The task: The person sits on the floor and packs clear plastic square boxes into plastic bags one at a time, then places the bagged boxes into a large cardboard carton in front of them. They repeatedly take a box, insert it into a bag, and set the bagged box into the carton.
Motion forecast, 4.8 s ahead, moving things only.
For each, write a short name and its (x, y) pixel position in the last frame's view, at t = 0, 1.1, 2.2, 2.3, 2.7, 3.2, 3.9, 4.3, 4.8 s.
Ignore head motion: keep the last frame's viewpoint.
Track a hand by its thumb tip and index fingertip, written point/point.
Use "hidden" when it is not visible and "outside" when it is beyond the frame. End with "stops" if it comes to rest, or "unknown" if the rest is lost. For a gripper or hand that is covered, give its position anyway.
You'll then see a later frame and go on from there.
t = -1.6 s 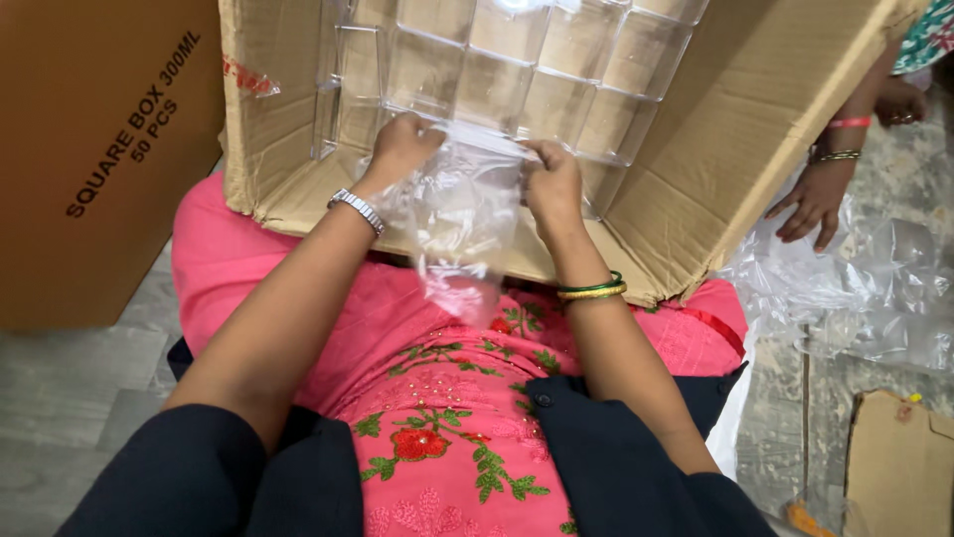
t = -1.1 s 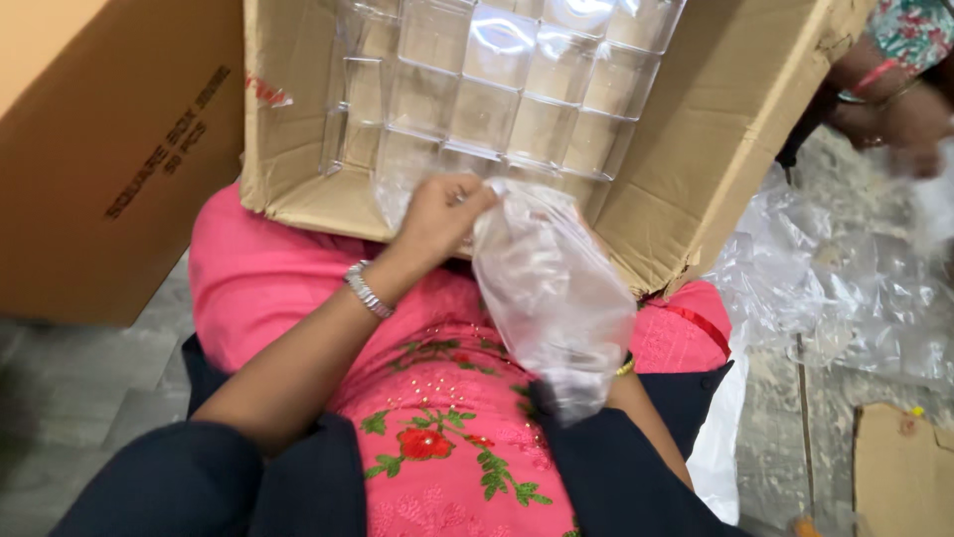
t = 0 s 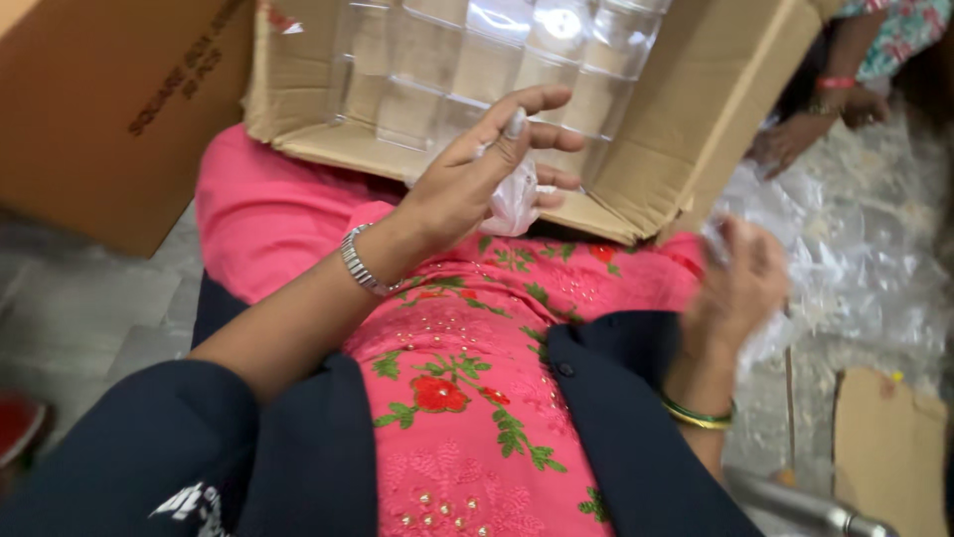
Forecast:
clear plastic bag: (507, 197) (497, 248) (505, 183) (506, 185) (515, 203) (530, 178) (473, 236) (582, 354) (750, 343)
clear square box: hidden hidden (547, 93) (547, 93) (530, 125) (555, 144) (547, 253) (638, 335) (754, 346)
clear plastic bag: hidden hidden hidden hidden hidden hidden hidden (437, 215) (502, 203)
left hand: (522, 128)/(558, 99) (502, 172)/(499, 169) (497, 130)/(490, 140) (496, 128)/(487, 137) (489, 139)/(488, 133) (522, 113)/(522, 128) (538, 199)/(532, 228) (570, 237)/(545, 250) (518, 188)/(540, 126)
right hand: (730, 243)/(727, 234) (583, 207)/(583, 200) (594, 125)/(610, 111) (570, 127)/(582, 108) (544, 160)/(533, 136) (601, 154)/(607, 125) (555, 231)/(544, 192) (596, 330)/(567, 282) (764, 349)/(749, 346)

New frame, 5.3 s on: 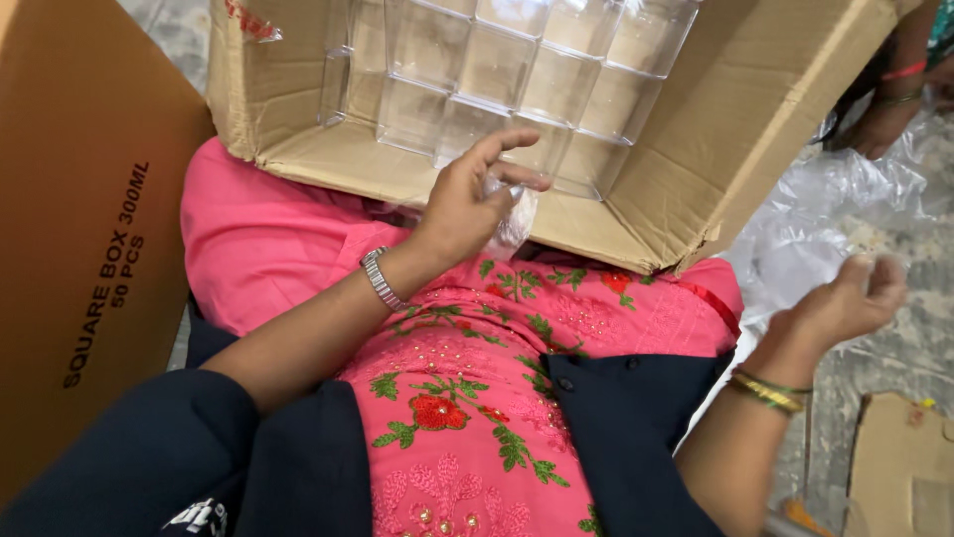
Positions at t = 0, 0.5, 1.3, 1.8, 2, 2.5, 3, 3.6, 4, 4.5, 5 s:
clear plastic bag: (504, 216) (490, 220) (444, 268) (485, 64) (482, 83) (485, 107) (529, 96) (592, 176) (507, 339) (788, 300) (818, 298)
clear square box: hidden hidden (470, 142) (470, 142) (470, 142) (472, 150) (527, 139) (557, 236) (514, 331) (780, 306) (811, 308)
left hand: (513, 201)/(537, 139) (476, 191)/(482, 138) (423, 192)/(410, 220) (438, 93)/(433, 96) (436, 111)/(434, 114) (452, 110)/(436, 137) (460, 112)/(466, 126) (522, 192)/(532, 189) (528, 202)/(515, 209) (560, 240)/(528, 229) (561, 242)/(523, 228)
right hand: (841, 245)/(857, 258) (540, 213)/(558, 211) (502, 306)/(501, 315) (527, 117)/(533, 102) (515, 133)/(511, 117) (507, 133)/(494, 125) (575, 159)/(565, 140) (605, 256)/(611, 217) (529, 297)/(514, 287) (803, 311)/(802, 322) (761, 310)/(772, 310)

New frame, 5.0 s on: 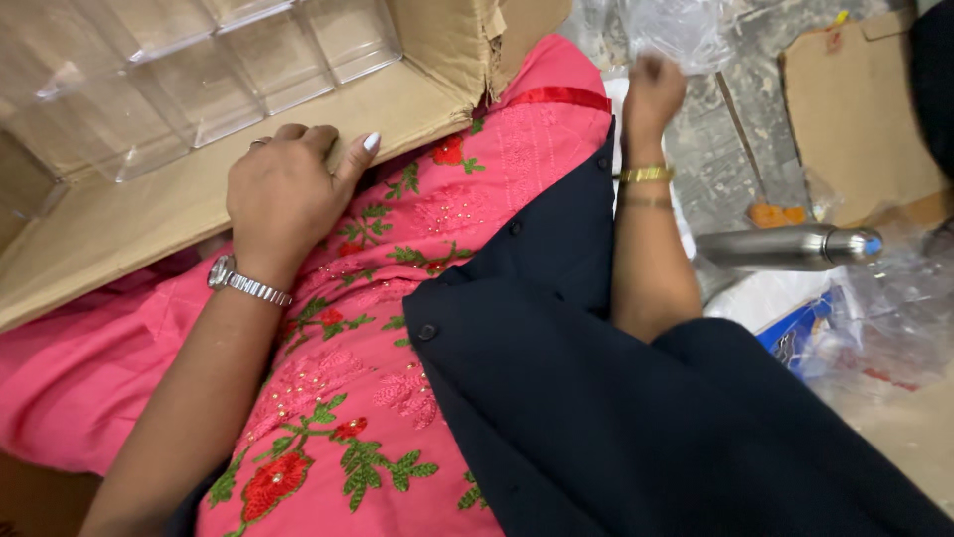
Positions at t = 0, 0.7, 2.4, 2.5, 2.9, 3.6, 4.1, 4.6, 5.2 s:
bunch of whitish plastic bags: hidden hidden hidden hidden (658, 89) (651, 96) (685, 100) (562, 141) (236, 252)
left hand: (371, 141)/(332, 154) (374, 142)/(327, 155) (388, 127)/(348, 138) (387, 131)/(346, 142) (388, 125)/(345, 144) (388, 123)/(345, 143) (387, 124)/(345, 149) (382, 127)/(338, 144) (112, 100)/(253, 101)
right hand: (629, 46)/(640, 37) (619, 132)/(635, 125) unknown

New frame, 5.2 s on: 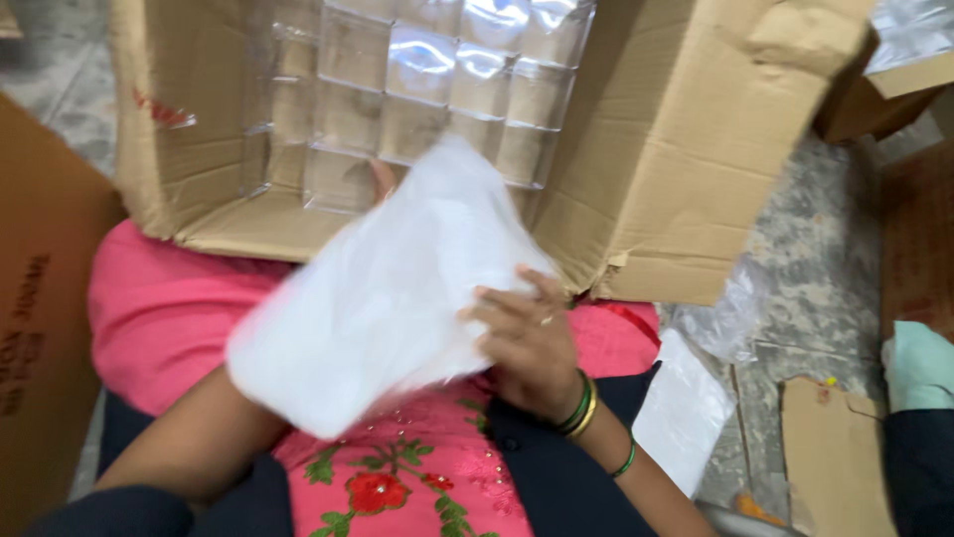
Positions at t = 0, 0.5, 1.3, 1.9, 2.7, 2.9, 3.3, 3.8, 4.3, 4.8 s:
bunch of whitish plastic bags: (391, 298) (422, 251) (416, 227) (417, 298) (723, 284) (729, 321) (513, 280) (421, 263) (470, 301) (489, 309)
large open cardboard carton: (432, 112) (445, 136) (443, 82) (405, 184) stops
left hand: (402, 187)/(464, 226) (408, 195)/(437, 187) (395, 210)/(407, 168) (465, 296)/(481, 298) (256, 215)/(241, 210) (206, 164)/(176, 168) (352, 220)/(395, 271) (420, 141)/(428, 114) (488, 273)/(518, 250) (498, 265)/(516, 263)
right hand: (512, 325)/(503, 327) (518, 281)/(522, 231) (611, 210)/(650, 197) (487, 306)/(504, 248) (894, 356)/(840, 322) (880, 365)/(883, 344) (554, 331)/(582, 304) (397, 416)/(367, 375) (599, 250)/(579, 222) (518, 281)/(519, 285)

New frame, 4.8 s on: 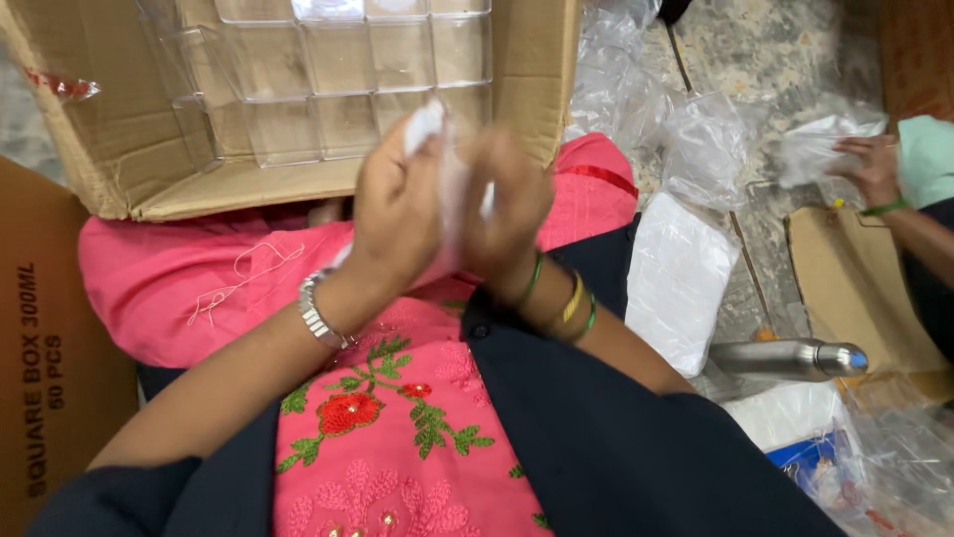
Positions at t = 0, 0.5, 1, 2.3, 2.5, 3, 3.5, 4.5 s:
bunch of whitish plastic bags: (444, 186) (453, 197) (367, 177) (394, 225) (396, 224) (431, 224) (434, 221) (390, 177)
clear plastic bag: hidden hidden hidden (439, 166) (465, 164) (467, 110) (462, 122) (379, 27)
left hand: (435, 135)/(455, 130) (442, 149)/(460, 140) (357, 117)/(355, 104) (396, 104)/(394, 98) (414, 101)/(423, 119) (434, 75)/(421, 61) (419, 95)/(418, 44) (350, 25)/outside
right hand: (461, 147)/(467, 154) (482, 121)/(483, 136) (371, 258)/(357, 210) (480, 112)/(463, 136) (515, 79)/(491, 90) (493, 63)/(501, 49) (482, 66)/(501, 48) (427, 6)/outside

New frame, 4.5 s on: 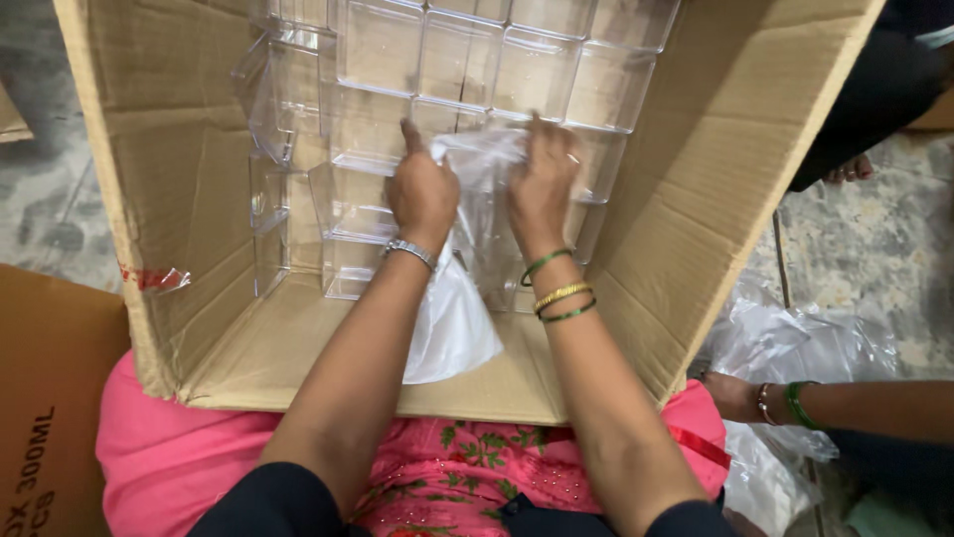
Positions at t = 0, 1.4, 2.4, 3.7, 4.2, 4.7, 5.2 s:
bunch of whitish plastic bags: (447, 316) (342, 288) (339, 271) (393, 290) (391, 292) (326, 372) (246, 444)
clear plastic bag: (480, 172) (355, 174) (348, 145) (409, 144) (420, 169) (405, 310) (780, 452)
clear square box: hidden hidden (347, 116) (412, 134) (422, 153) (401, 321) (774, 463)
left hand: (451, 161)/(403, 114) (320, 134)/(300, 124) (317, 117)/(311, 127) (360, 99)/(380, 100) (365, 96)/(367, 109) (385, 141)/(387, 135) (288, 360)/(297, 271)
right hand: (534, 163)/(543, 117) (397, 128)/(394, 89) (398, 119)/(390, 78) (465, 110)/(473, 91) (495, 120)/(467, 115) (429, 177)/(407, 174) (860, 438)/(857, 421)

